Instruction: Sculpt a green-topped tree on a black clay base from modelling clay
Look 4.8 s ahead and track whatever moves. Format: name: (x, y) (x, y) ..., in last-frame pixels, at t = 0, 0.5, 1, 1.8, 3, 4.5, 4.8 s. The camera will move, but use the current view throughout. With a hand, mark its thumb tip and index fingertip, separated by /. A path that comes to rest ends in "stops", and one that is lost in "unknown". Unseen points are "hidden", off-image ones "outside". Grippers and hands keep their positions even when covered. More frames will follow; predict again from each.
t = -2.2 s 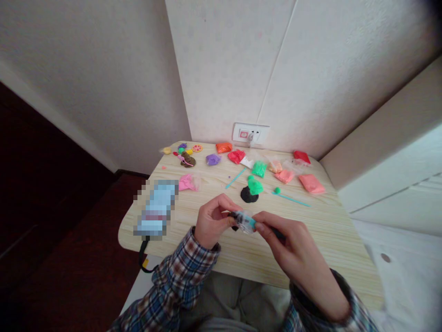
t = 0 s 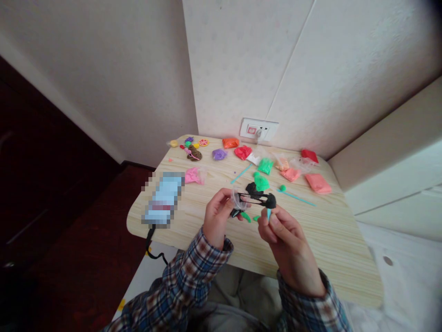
small plastic bag of black clay: (237, 205) (207, 190) (199, 190) stops
teal plastic clay knife: (269, 214) (284, 213) (242, 205) (314, 224) (305, 231) stops
small piece of black clay: (269, 201) (280, 200) (228, 193) (197, 194) hidden (234, 232) (239, 234)
left hand: (239, 196)/(240, 198) (202, 192)/(209, 185) (216, 207)/(215, 175) (195, 190)/(203, 186) (195, 200)/(227, 187) (234, 233)/(235, 215) (236, 235)/(237, 211)
right hand: (268, 212)/(265, 227) (277, 217)/(276, 228) (227, 211)/(229, 216) (301, 224)/(300, 218) (196, 242)/(205, 199) (231, 236)/(230, 228) (233, 236)/(227, 225)

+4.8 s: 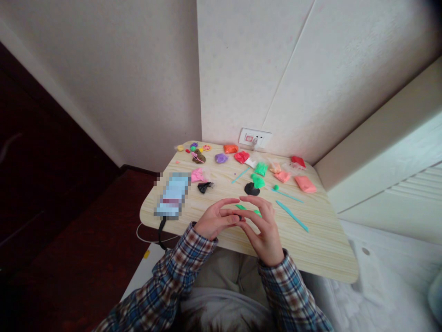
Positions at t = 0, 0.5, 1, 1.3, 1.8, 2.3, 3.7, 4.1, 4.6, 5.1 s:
teal plastic clay knife: (292, 216) (292, 216) (289, 214) (263, 213) (246, 212) (257, 211) (282, 215) (288, 213) stops
small piece of black clay: (242, 219) (233, 217) (229, 217) (231, 215) (231, 217) hidden (234, 218) (236, 216) (235, 215) (232, 219)
left hand: (240, 217)/(239, 202) (238, 223)/(242, 216) (233, 221)/(236, 210) (228, 228)/(232, 212) (227, 231)/(231, 218) (232, 257)/(236, 217) (220, 246)/(237, 217) (222, 247)/(240, 219) (232, 241)/(238, 203) (230, 224)/(235, 214)
right hand: (237, 220)/(232, 211) (289, 216)/(293, 214) (295, 214)/(298, 219) (270, 216)/(267, 217) (250, 214)/(251, 216) (261, 212)/(261, 213) (287, 217)/(285, 219) (293, 217)/(290, 219) (295, 216)/(292, 218) (296, 216)/(293, 218)

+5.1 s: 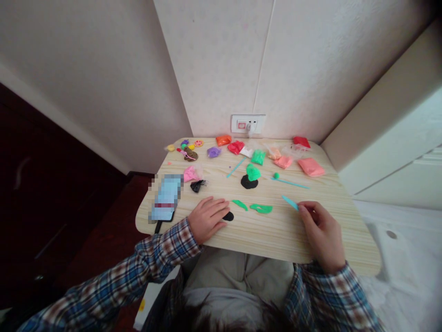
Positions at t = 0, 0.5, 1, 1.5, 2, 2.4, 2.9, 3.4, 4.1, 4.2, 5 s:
teal plastic clay knife: (294, 205) (294, 204) (302, 199) (307, 195) stops
small piece of black clay: (228, 217) (231, 217) (228, 217) (234, 198) (234, 186) (233, 184) (229, 172) (237, 173) (242, 178) (241, 178) hidden
green-topped clay tree on black base: (251, 178) (251, 178) (251, 178) (251, 178) (250, 178) (250, 177) (247, 168) (246, 171) (240, 175) stops
left hand: (226, 223)/(231, 211) (229, 218)/(234, 214) (230, 216)/(231, 217) (237, 200)/(234, 197) (237, 186)/(232, 184) (237, 184)/(232, 182) (231, 171)/(227, 169) (239, 173)/(232, 171) (243, 177)/(236, 176) (242, 177)/(235, 175) (240, 175)/(239, 169)
right hand: (299, 207)/(296, 208) (300, 207)/(297, 207) (306, 202)/(306, 199) (276, 189)/(273, 178) (252, 176)/(247, 174) (251, 177)/(247, 174) (242, 173)/(244, 178) (243, 181)/(247, 182) (240, 185)/(242, 184) (241, 184)/(241, 184) (243, 176)/(246, 182)

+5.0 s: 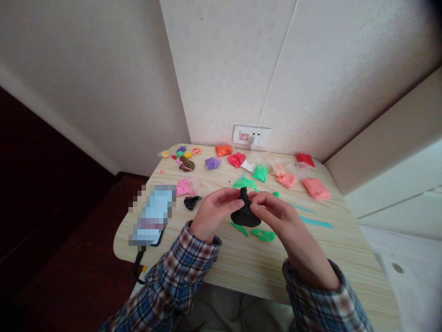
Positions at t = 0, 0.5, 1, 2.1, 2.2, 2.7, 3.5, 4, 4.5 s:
green-topped clay tree on black base: (245, 203) (243, 201) (250, 200) (259, 205) (259, 204) (256, 204) (251, 201) (255, 207) (260, 213)
left hand: (246, 202)/(245, 192) (246, 201)/(240, 192) (252, 198)/(247, 196) (261, 207)/(259, 198) (259, 205)/(257, 198) (256, 206)/(250, 193) (255, 205)/(248, 193) (264, 213)/(252, 196) (256, 212)/(249, 193)
right hand: (250, 205)/(252, 211) (254, 204)/(251, 203) (248, 204)/(248, 198) (261, 223)/(263, 208) (253, 225)/(261, 209) (262, 222)/(257, 205) (262, 215)/(252, 198) (258, 207)/(256, 201) (257, 207)/(261, 209)

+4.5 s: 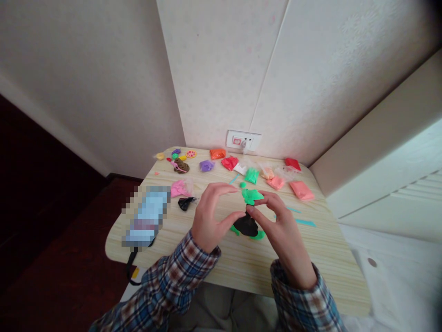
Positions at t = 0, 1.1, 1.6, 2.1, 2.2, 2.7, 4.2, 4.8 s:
small plastic bag of black clay: (186, 203) (186, 203) (186, 203) (186, 203) (186, 203) (186, 203) (197, 205) (223, 228)
green-topped clay tree on black base: (249, 211) (246, 218) (242, 219) (252, 216) (253, 215) (254, 214) (251, 203) (251, 203)
left hand: (246, 210)/(239, 193) (244, 208)/(249, 205) (244, 204)/(247, 202) (254, 221)/(250, 219) (255, 219)/(251, 219) (254, 220)/(254, 217) (200, 209)/(201, 200) (231, 231)/(228, 212)
right hand: (247, 206)/(251, 208) (245, 212)/(249, 215) (241, 213)/(245, 215) (249, 208)/(253, 212) (254, 210)/(252, 213) (255, 215)/(252, 212) (277, 214)/(277, 207) (245, 228)/(241, 223)

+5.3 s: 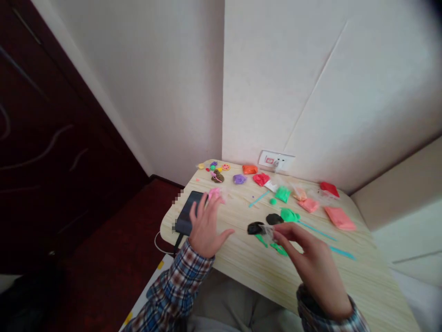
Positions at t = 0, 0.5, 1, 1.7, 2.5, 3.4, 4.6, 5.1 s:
small plastic bag of black clay: (261, 231) (277, 221) (262, 200) (295, 242) (273, 220) (256, 213) (273, 221) (273, 227)
teal plastic clay knife: (340, 252) (340, 252) (340, 252) (340, 252) (340, 252) (326, 250) (296, 230) (287, 231)
left hand: (234, 228)/(222, 198) (196, 232)/(195, 218) (251, 216)/(249, 222) (273, 245)/(269, 220) (262, 216)/(255, 214) (255, 206)/(246, 211) (266, 209)/(260, 221) (268, 210)/(262, 229)
right hand: (274, 232)/(272, 233) (286, 232)/(287, 232) (265, 213)/(263, 220) (292, 231)/(295, 242) (281, 226)/(285, 238) (339, 255)/(336, 256) (301, 237)/(299, 239) (298, 237)/(287, 236)

